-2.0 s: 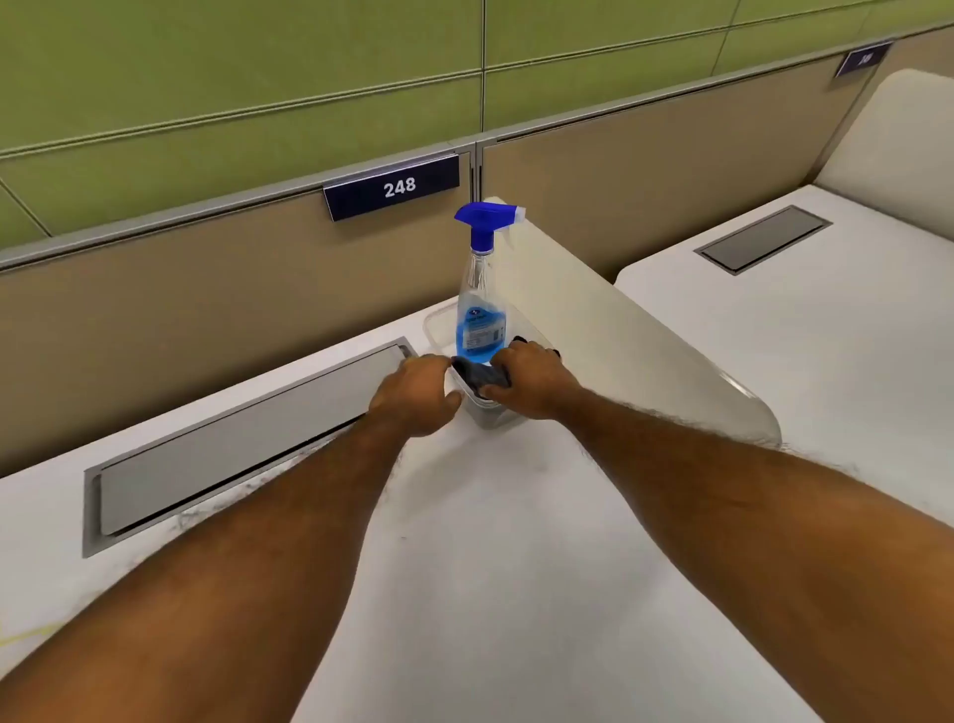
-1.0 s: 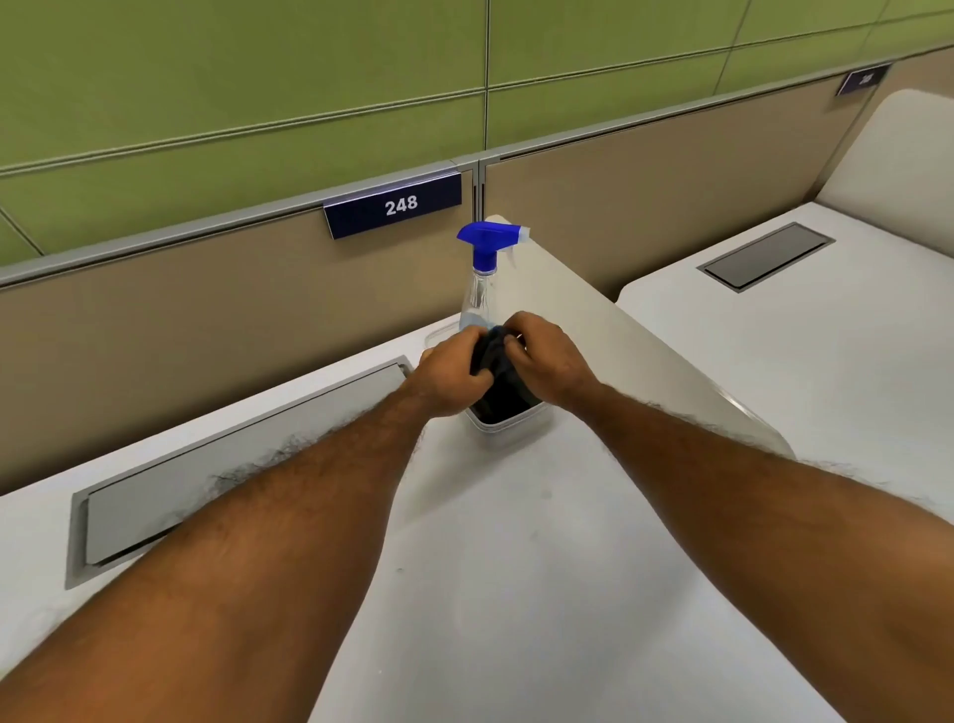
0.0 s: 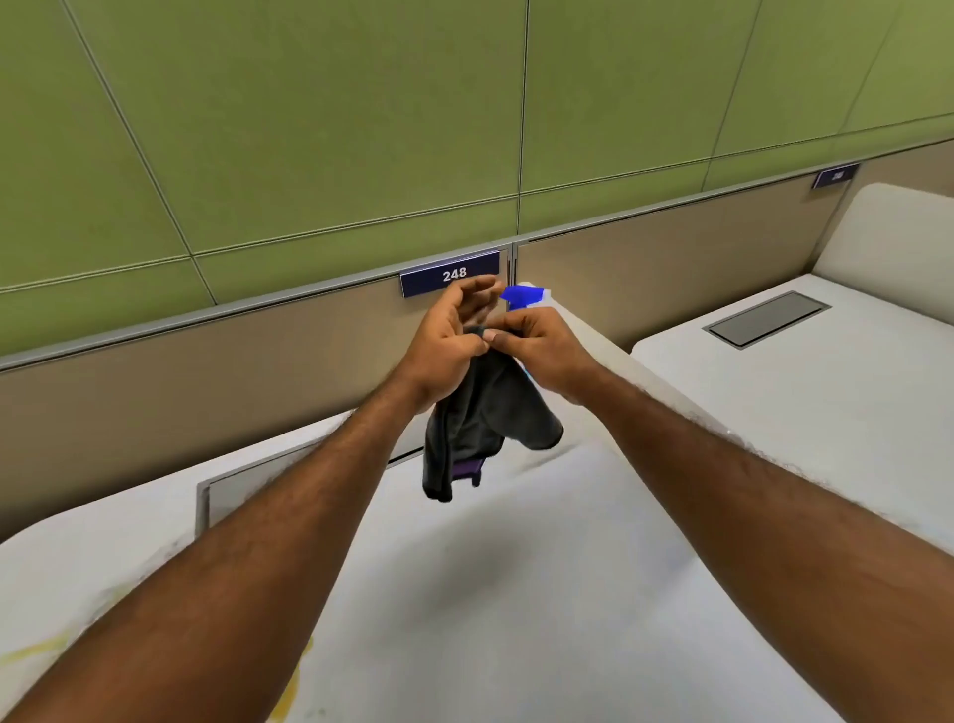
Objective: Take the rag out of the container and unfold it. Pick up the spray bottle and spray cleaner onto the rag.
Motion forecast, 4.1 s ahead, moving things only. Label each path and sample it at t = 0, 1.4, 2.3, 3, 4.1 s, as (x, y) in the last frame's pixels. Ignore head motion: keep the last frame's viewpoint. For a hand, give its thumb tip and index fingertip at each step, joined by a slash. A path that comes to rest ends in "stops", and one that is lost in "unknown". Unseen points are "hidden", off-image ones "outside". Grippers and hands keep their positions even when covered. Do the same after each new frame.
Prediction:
dark gray and purple rag: (481, 410) (468, 430) (448, 428) (438, 424) (429, 453)
spray bottle with blue cleaner: (519, 303) (519, 303) (536, 325) (582, 480) (564, 623)
left hand: (483, 352)/(496, 291) (442, 388)/(406, 354) (421, 388)/(386, 351) (411, 365)/(387, 316) (400, 392)/(390, 324)
right hand: (488, 334)/(473, 331) (522, 381)/(526, 369) (512, 325)/(519, 310) (528, 453)/(514, 409) (505, 588)/(496, 571)

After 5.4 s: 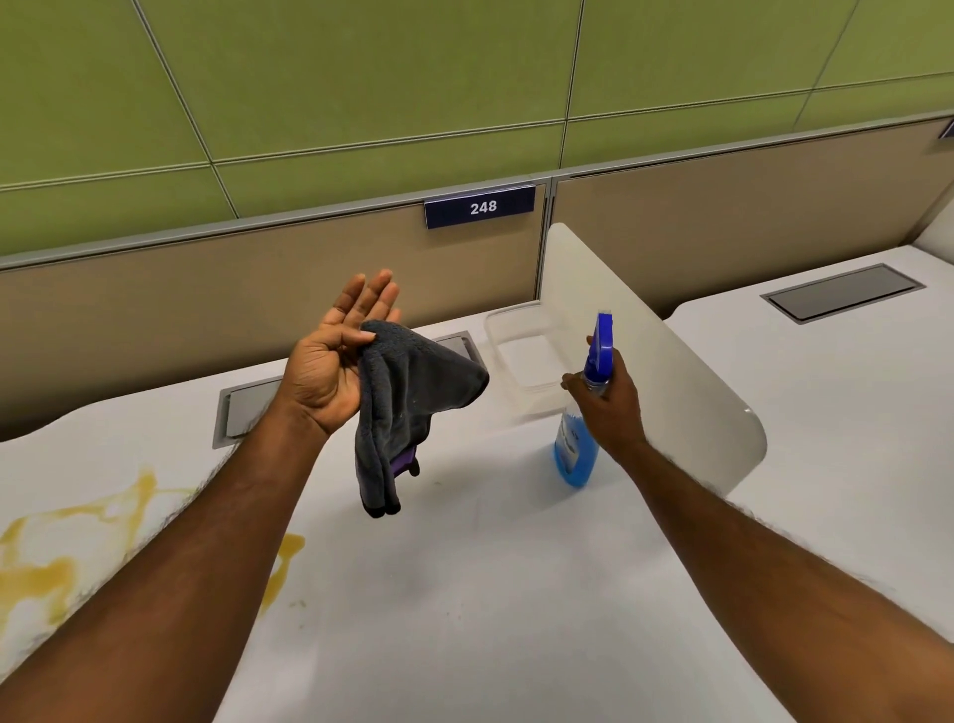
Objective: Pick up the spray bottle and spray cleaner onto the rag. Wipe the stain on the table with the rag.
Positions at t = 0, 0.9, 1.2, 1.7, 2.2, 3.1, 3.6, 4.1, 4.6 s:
dark gray and purple rag: (405, 400) (339, 480) (229, 547) (144, 543) (174, 597) (207, 640) (222, 609) (224, 613) outside
spray bottle with blue cleaner: (584, 408) (600, 421) stops
left hand: (377, 342)/(380, 278) (284, 425)/(294, 337) (124, 496)/(147, 429) outside/(27, 506) (69, 673)/(91, 648) outside outside outside outside
right hand: (567, 377)/(588, 352) (424, 457)/(425, 446) (311, 482)/(318, 484) (195, 471)/(205, 463) (261, 567)/(256, 557) (178, 650)/(216, 571) (162, 631)/(192, 569) (163, 637)/(198, 573) outside/(114, 688)

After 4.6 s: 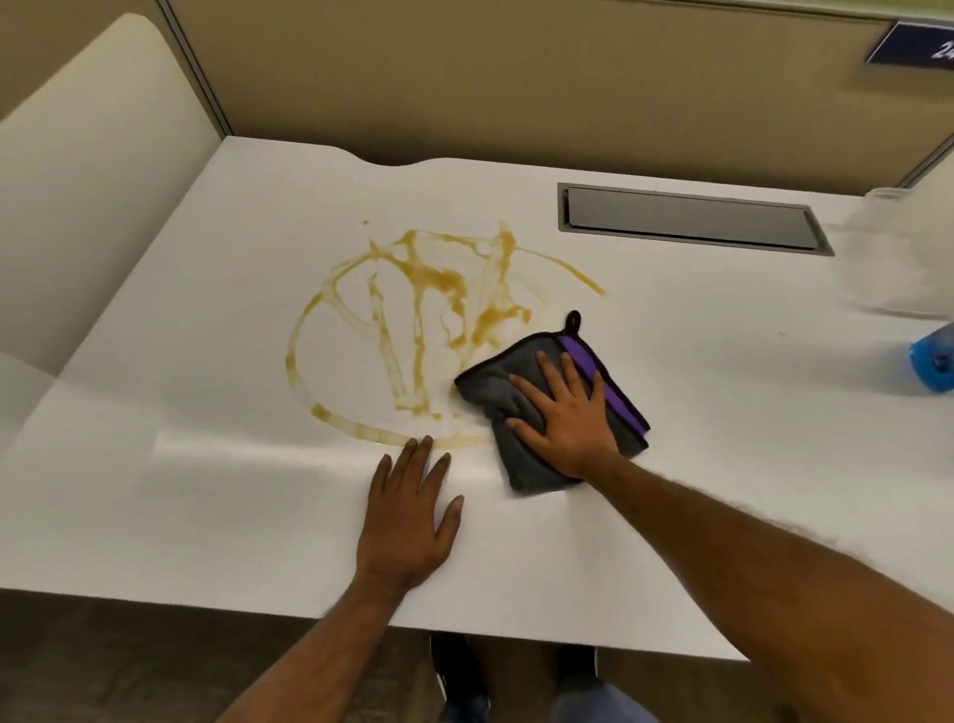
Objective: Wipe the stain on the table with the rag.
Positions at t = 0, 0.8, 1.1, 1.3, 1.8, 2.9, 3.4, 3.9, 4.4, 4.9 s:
dark gray and purple rag: (549, 407) (558, 400) (611, 382) (556, 400) (555, 407) (493, 429) (502, 416) (510, 414) (474, 401) (442, 404)
left hand: (457, 497)/(445, 458) (455, 495)/(446, 459) (456, 496)/(447, 457) (456, 497)/(447, 459) (455, 499)/(441, 451) (372, 452)/(362, 398) (368, 449)/(364, 397) (368, 449)/(363, 396) (313, 428)/(307, 373) (260, 405)/(251, 364)
right hand: (514, 418)/(520, 374) (508, 402)/(534, 355) (566, 366)/(603, 341) (513, 409)/(532, 357) (517, 401)/(535, 368) (449, 435)/(471, 390) (460, 416)/(485, 378) (457, 405)/(485, 371) (408, 397)/(450, 358) (366, 416)/(411, 364)

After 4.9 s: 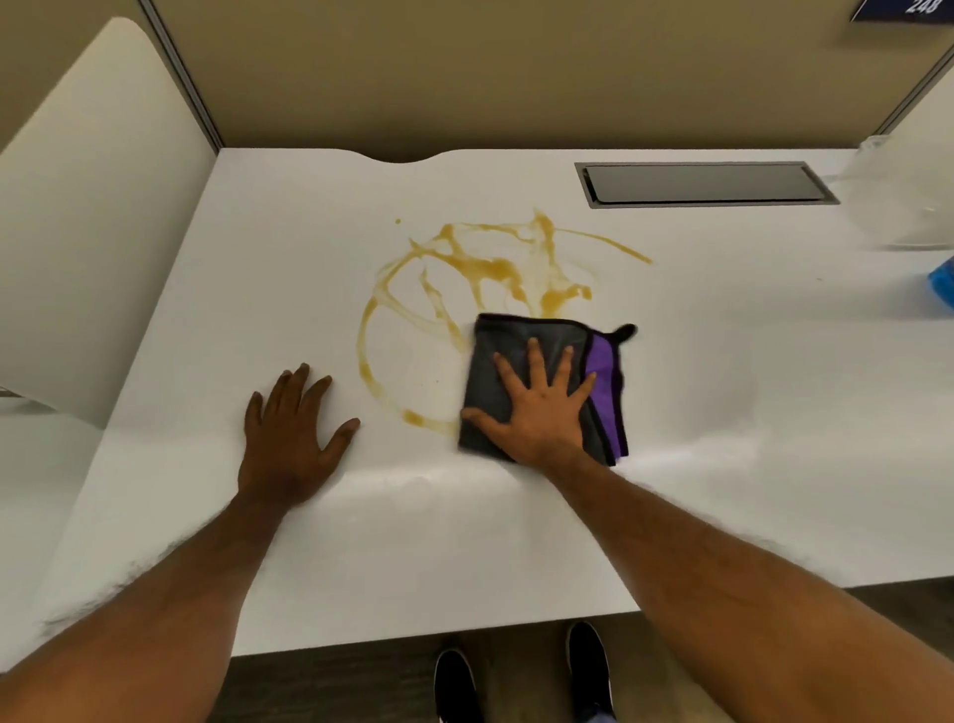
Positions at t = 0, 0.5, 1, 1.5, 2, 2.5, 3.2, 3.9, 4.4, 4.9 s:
dark gray and purple rag: (541, 389) (503, 404) (481, 413) (466, 410) (449, 389) (450, 369) (452, 333) (413, 357) (414, 305) (453, 281)
left hand: (351, 420)/(323, 380) (346, 402)/(322, 366) (347, 398)/(324, 363) (348, 399)/(326, 363) (329, 390)/(322, 354) (327, 391)/(321, 354) (327, 389)/(319, 352) (328, 393)/(316, 354) (327, 391)/(314, 354) (335, 381)/(319, 345)
right hand: (468, 413)/(495, 355) (464, 446)/(455, 397) (444, 460)/(430, 410) (433, 458)/(414, 409) (401, 421)/(412, 404) (401, 398)/(392, 367) (389, 347)/(395, 308) (373, 392)/(345, 366) (364, 333)/(354, 300) (410, 313)/(396, 280)

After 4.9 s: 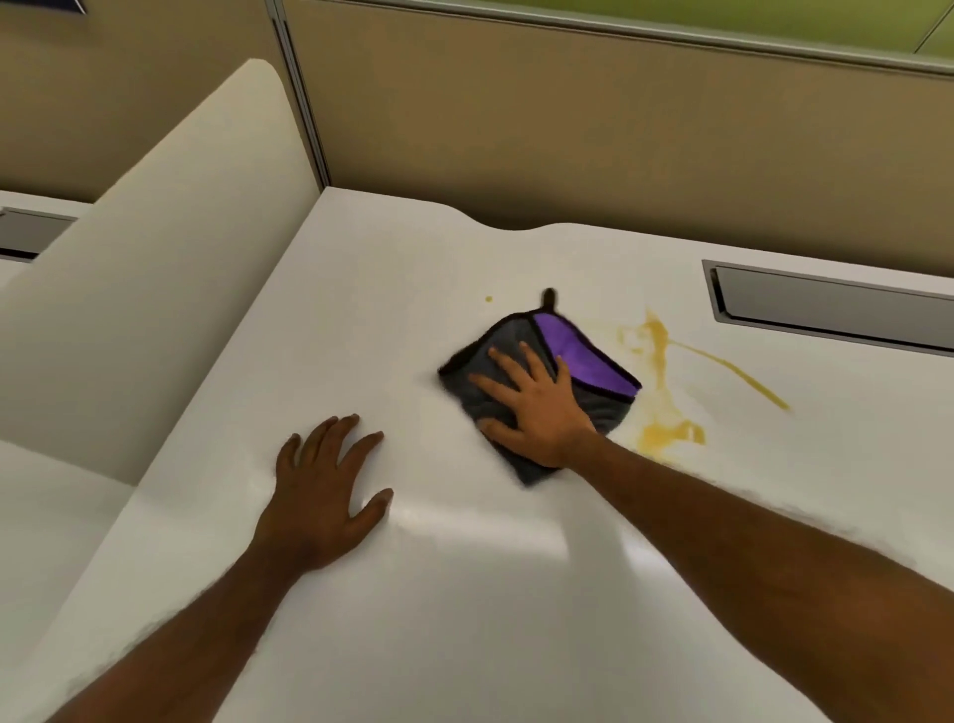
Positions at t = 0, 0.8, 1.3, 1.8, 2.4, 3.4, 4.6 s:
dark gray and purple rag: (540, 391) (592, 342) (555, 310) (587, 318) (553, 358) (616, 387) (614, 497)
left hand: (382, 491)/(374, 437) (437, 383)/(422, 345) (435, 381)/(423, 345) (434, 381)/(422, 344) (435, 382)/(422, 347) (473, 429)/(460, 404) (480, 435)/(472, 392)
right hand: (482, 420)/(474, 374) (527, 323)/(553, 298) (490, 297)/(503, 274) (526, 306)/(543, 284) (499, 369)/(497, 340) (551, 381)/(567, 352) (549, 519)/(553, 462)

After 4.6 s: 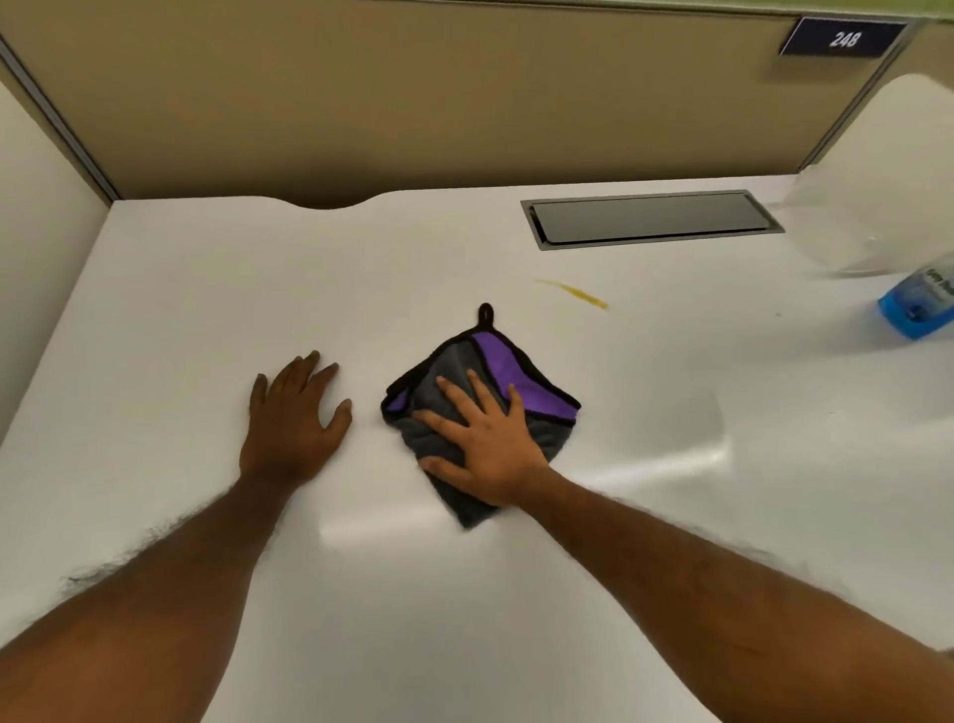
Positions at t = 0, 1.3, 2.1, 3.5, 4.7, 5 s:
dark gray and purple rag: (480, 420) (605, 390) (653, 327) (587, 351) (798, 443) (750, 415)
left hand: (344, 405)/(330, 369) (358, 399)/(342, 370) (440, 329)/(415, 302) (438, 333)/(412, 312) (611, 418)/(590, 379) (630, 395)/(602, 360)
right hand: (427, 458)/(420, 409) (547, 396)/(557, 357) (590, 319)/(611, 294) (547, 376)/(540, 340) (722, 439)/(740, 399) (697, 424)/(696, 384)

